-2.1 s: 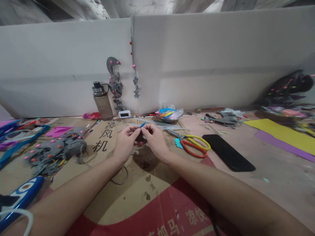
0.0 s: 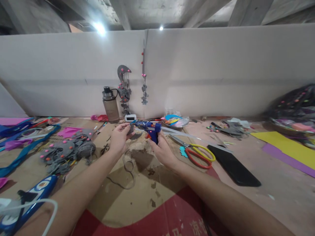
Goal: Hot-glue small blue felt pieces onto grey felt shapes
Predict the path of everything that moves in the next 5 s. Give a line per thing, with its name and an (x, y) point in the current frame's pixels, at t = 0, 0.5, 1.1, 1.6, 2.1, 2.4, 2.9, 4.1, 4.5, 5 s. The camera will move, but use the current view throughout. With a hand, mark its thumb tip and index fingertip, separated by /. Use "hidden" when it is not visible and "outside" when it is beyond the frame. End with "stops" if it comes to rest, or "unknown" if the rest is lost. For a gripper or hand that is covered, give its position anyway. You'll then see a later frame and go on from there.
grey felt shape with blue tip and yarn: (131, 128) (133, 129) (133, 128) (133, 127) (131, 126) (137, 128) (143, 131) (146, 134) (145, 135) (145, 137)
blue hot glue gun: (151, 128) (150, 130) (150, 129) (151, 128) (157, 135) (151, 138) stops
left hand: (131, 125)/(129, 125) (134, 125)/(131, 125) (133, 125)/(131, 125) (132, 124)/(131, 125) (130, 123)/(130, 121) (135, 128)/(138, 124) (142, 128)/(141, 128) (145, 130)/(144, 132) stops
right hand: (150, 139)/(148, 133) (150, 139)/(147, 135) (149, 138)/(147, 132) (151, 138)/(149, 131) (158, 141)/(159, 142) (150, 131)/(152, 130) (146, 131)/(146, 132) (151, 130)/(150, 133) stops

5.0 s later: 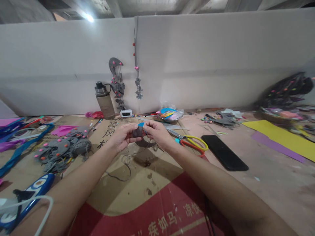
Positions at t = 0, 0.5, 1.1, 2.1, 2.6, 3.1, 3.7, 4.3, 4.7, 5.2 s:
grey felt shape with blue tip and yarn: (139, 131) (140, 130) (139, 130) (120, 126) (130, 128) (138, 130) (140, 134) (139, 134) (138, 133) (127, 131)
left hand: (138, 126)/(139, 126) (142, 127)/(138, 126) (140, 129)/(138, 126) (120, 116)/(115, 113) (132, 121)/(130, 117) (138, 125)/(137, 121) (142, 127)/(142, 127) (142, 129)/(140, 128) (140, 128)/(139, 127) (125, 125)/(124, 124)
right hand: (143, 126)/(145, 129) (144, 125)/(143, 128) (142, 127)/(140, 130) (134, 139)/(128, 141) (139, 129)/(138, 124) (141, 126)/(140, 126) (145, 127)/(145, 128) (143, 130)/(143, 133) (143, 132)/(144, 130) (134, 141)/(135, 144)

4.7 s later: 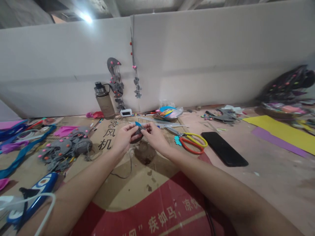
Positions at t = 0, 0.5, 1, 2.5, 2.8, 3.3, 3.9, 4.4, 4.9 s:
grey felt shape with blue tip and yarn: (138, 132) (127, 130) (129, 128) (127, 127) (127, 126) (127, 126) (130, 124) (131, 126) (134, 127)
blue hot glue gun: (155, 131) (155, 131) (152, 130) (143, 125) (143, 124) (149, 126) (155, 129) (155, 129) hidden
left hand: (139, 127)/(138, 126) (125, 124)/(124, 124) (128, 123)/(127, 123) (129, 123)/(127, 122) (128, 122)/(126, 122) (127, 121)/(125, 121) (130, 123)/(130, 119) (133, 122)/(132, 120) (134, 122)/(132, 121)
right hand: (142, 130)/(143, 128) (133, 140)/(135, 142) (155, 136)/(156, 135) (143, 132)/(143, 128) (144, 132)/(144, 127) unknown

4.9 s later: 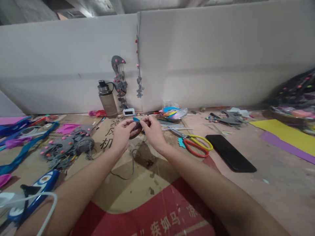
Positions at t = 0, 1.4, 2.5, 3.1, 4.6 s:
grey felt shape with blue tip and yarn: (137, 127) (142, 133) stops
left hand: (137, 122)/(136, 121) (141, 129)/(141, 127) stops
right hand: (142, 121)/(141, 123) (144, 126)/(145, 131) (145, 130)/(145, 132) stops

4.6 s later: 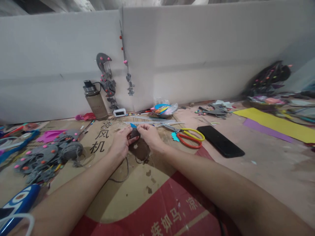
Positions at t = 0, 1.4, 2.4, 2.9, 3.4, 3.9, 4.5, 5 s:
left hand: (133, 128)/(133, 128) (136, 128)/(134, 128) (135, 128)/(135, 130) (133, 126)/(132, 125) (134, 127)/(133, 126) (139, 131)/(136, 123) (138, 129)/(137, 125) (138, 128)/(137, 122)

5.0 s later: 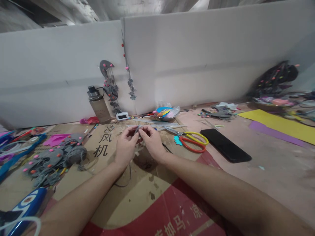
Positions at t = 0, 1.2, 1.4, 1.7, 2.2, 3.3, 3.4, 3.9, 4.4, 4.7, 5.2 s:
grey felt shape with blue tip and yarn: (138, 133) (136, 132) (129, 131) (127, 130) (124, 129) (126, 131) (125, 131) (125, 131) (125, 130) (124, 129) (125, 125)
blue hot glue gun: hidden (155, 130) (155, 130) (148, 133) (152, 121) (140, 130) (140, 130) (141, 129) (144, 127) (151, 125) (150, 130)
left hand: (140, 133)/(139, 127) (135, 129)/(135, 128) (129, 126)/(129, 127) (127, 126)/(127, 126) (124, 125)/(124, 125) (126, 126)/(125, 127) (126, 126)/(126, 127) (125, 126)/(125, 127) (124, 125)/(123, 125) (124, 125)/(122, 126) (124, 123)/(124, 123)
right hand: (140, 130)/(139, 132) (138, 132)/(135, 134) (137, 129)/(136, 133) (150, 137)/(154, 134) (151, 131)/(152, 125) (138, 136)/(137, 134) (138, 136)/(136, 134) (139, 135)/(136, 134) (141, 134)/(140, 134) (148, 131)/(147, 133) (148, 130)/(152, 131)

